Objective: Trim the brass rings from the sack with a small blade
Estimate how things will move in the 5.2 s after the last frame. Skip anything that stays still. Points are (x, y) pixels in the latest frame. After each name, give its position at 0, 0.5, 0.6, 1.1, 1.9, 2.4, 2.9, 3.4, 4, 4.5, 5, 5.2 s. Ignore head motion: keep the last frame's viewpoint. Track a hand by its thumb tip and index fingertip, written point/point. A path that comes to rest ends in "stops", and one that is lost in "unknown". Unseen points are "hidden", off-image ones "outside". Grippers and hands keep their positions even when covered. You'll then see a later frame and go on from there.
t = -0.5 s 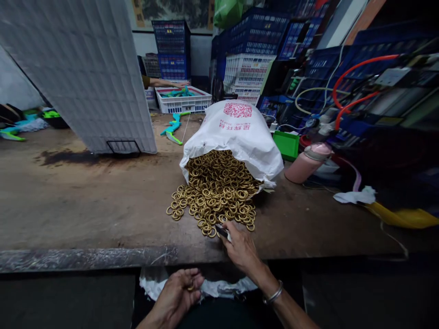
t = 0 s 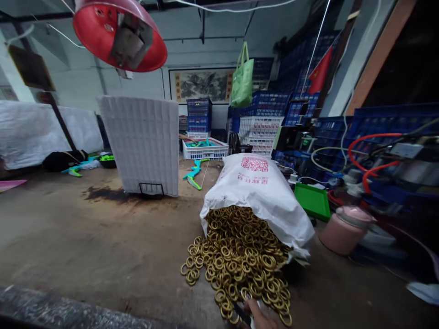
small dark blade with white handle: (248, 314) (250, 310) (253, 311) (250, 310) (248, 317) outside (249, 307) (247, 302) (243, 315) (245, 316) outside outside
brass ring: hidden (234, 311) (240, 316) (234, 325) outside outside outside hidden hidden hidden hidden hidden
brass ring: hidden hidden hidden hidden hidden hidden hidden hidden (227, 320) (228, 323) (227, 328) outside

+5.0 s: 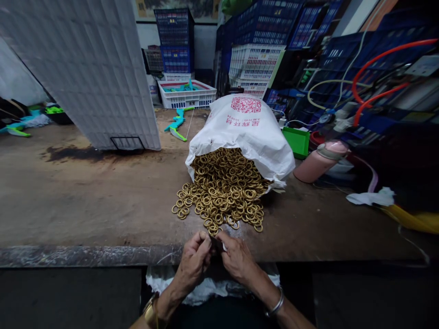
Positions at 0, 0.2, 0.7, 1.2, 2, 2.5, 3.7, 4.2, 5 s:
small dark blade with white handle: (219, 244) (218, 245) (236, 223) (237, 225) (227, 234) (222, 244) (234, 225) (228, 223) (236, 221)
bunch of brass rings: hidden hidden (204, 269) (204, 257) hidden hidden (204, 260) (205, 260) hidden
brass ring: hidden hidden hidden (227, 219) (213, 238) (213, 241) (208, 252) hidden hidden
left hand: (210, 236)/(208, 245) (212, 242)/(209, 253) (212, 243)/(215, 248) (211, 237)/(211, 239) (214, 238)/(213, 253) (211, 237)/(209, 247) (209, 238)/(211, 245) (216, 237)/(213, 243) (227, 234)/(228, 242)
right hand: (227, 253)/(214, 244) (230, 254)/(217, 244) (235, 225)/(236, 223) (231, 225)/(230, 228) (216, 232)/(220, 241) (224, 248)/(217, 246) (243, 229)/(236, 221) (241, 225)/(232, 221) (228, 225)/(227, 235)

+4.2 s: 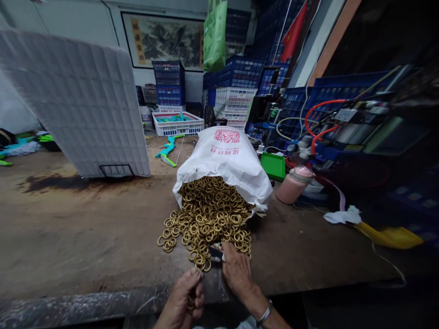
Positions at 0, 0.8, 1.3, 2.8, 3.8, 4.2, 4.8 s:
small dark blade with white handle: (217, 253) (223, 251) (222, 259) (212, 256) (219, 268) (218, 264) (207, 279)
left hand: (201, 271)/(200, 278) (212, 267)/(215, 276) (208, 268)/(207, 282) (194, 274)/(196, 283) (205, 268)/(205, 276) (205, 271)/(205, 281) (201, 270)/(201, 278)
right hand: (229, 254)/(221, 251) (214, 256)/(214, 267) (214, 259)/(214, 268) (220, 264)/(216, 257) (209, 266)/(209, 272) (206, 266)/(209, 274) (218, 288)/(206, 278)

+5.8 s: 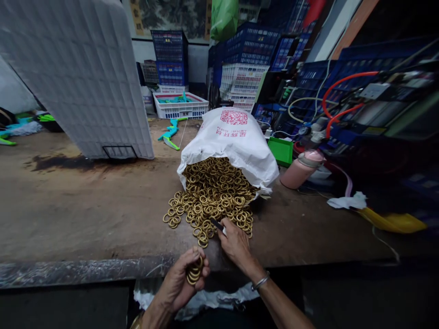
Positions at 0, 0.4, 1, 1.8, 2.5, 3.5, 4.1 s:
small dark blade with white handle: (218, 225) (224, 234) (218, 242) (213, 244) (211, 232) (215, 242) (216, 243)
brass ring: hidden (213, 243) (204, 245) (202, 252) (199, 256) hidden hidden
brass ring: hidden hidden hidden hidden hidden (200, 244) (198, 259)
left hand: (200, 253)/(201, 254) (203, 245)/(203, 242) (207, 248)/(207, 256) (205, 253)/(202, 263) (197, 250)/(198, 249) (202, 245)/(201, 253) (200, 248)/(199, 254)
right hand: (220, 229)/(220, 228) (214, 241)/(215, 243) (207, 241)/(211, 250) (223, 252)/(214, 242) (216, 236)/(213, 232) (203, 240)/(205, 243) (210, 243)/(207, 248)

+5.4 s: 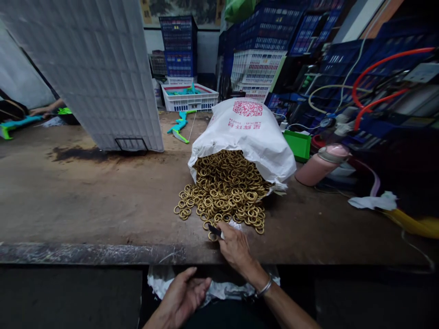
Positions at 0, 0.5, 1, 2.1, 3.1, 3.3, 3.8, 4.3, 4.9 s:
small dark blade with white handle: (215, 231) (224, 231) (216, 235) (222, 236) (204, 226) (206, 224) (215, 233) (214, 230) (204, 239)
brass ring: (213, 236) (213, 236) (206, 239) (209, 240) (195, 249) (191, 252) hidden hidden hidden
brass ring: hidden hidden hidden hidden hidden hidden (202, 236) (200, 240) (191, 245)
left hand: (198, 266)/(201, 271) (205, 269)/(208, 279) (209, 243)/(206, 238) (209, 238)/(209, 246) (195, 242)/(197, 244) (192, 237)/(195, 243) (201, 234)/(201, 241) (197, 238)/(200, 247) (192, 245)/(192, 256)
right hand: (223, 236)/(216, 232) (229, 234)/(223, 225) (222, 240)/(216, 236) (220, 240)/(217, 242) (214, 232)/(210, 223) (213, 230)/(212, 223) (206, 232)/(208, 238) (204, 232)/(206, 240) (213, 248)/(205, 245)

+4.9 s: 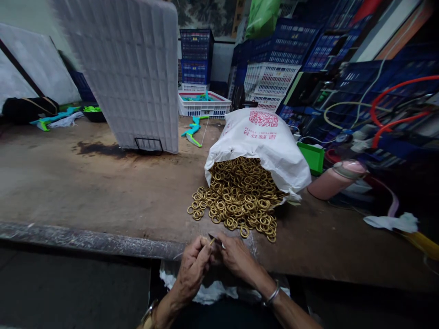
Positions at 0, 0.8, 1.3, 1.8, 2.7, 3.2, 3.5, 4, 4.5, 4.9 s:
small dark blade with white handle: (217, 241) (198, 215) (232, 220) (229, 229) (218, 245) (214, 227) (198, 215) (217, 222) (232, 228) (231, 230)
brass ring: hidden (182, 254) hidden hidden hidden hidden (185, 258) (191, 249) hidden hidden
brass ring: (209, 244) (184, 244) hidden hidden hidden hidden hidden hidden hidden hidden
brass ring: hidden hidden (217, 232) (216, 238) (208, 240) (203, 241) (191, 241) hidden hidden hidden
brass ring: hidden hidden hidden hidden hidden hidden hidden (206, 225) (220, 234) (220, 232)
left hand: (211, 243)/(209, 254) (184, 232)/(189, 234) (209, 237)/(212, 231) (216, 238)/(216, 241) (210, 235)/(210, 244) (202, 239)/(205, 248) (191, 237)/(193, 238) (196, 229)/(197, 232) (221, 232)/(220, 241) (221, 232)/(219, 242)
right hand: (226, 251)/(217, 247) (206, 219)/(203, 216) (218, 225)/(223, 232) (217, 231)/(218, 239) (226, 252)/(216, 248) (220, 234)/(214, 230) (205, 219)/(202, 213) (214, 223)/(212, 223) (222, 229)/(225, 235) (223, 229)/(225, 235)

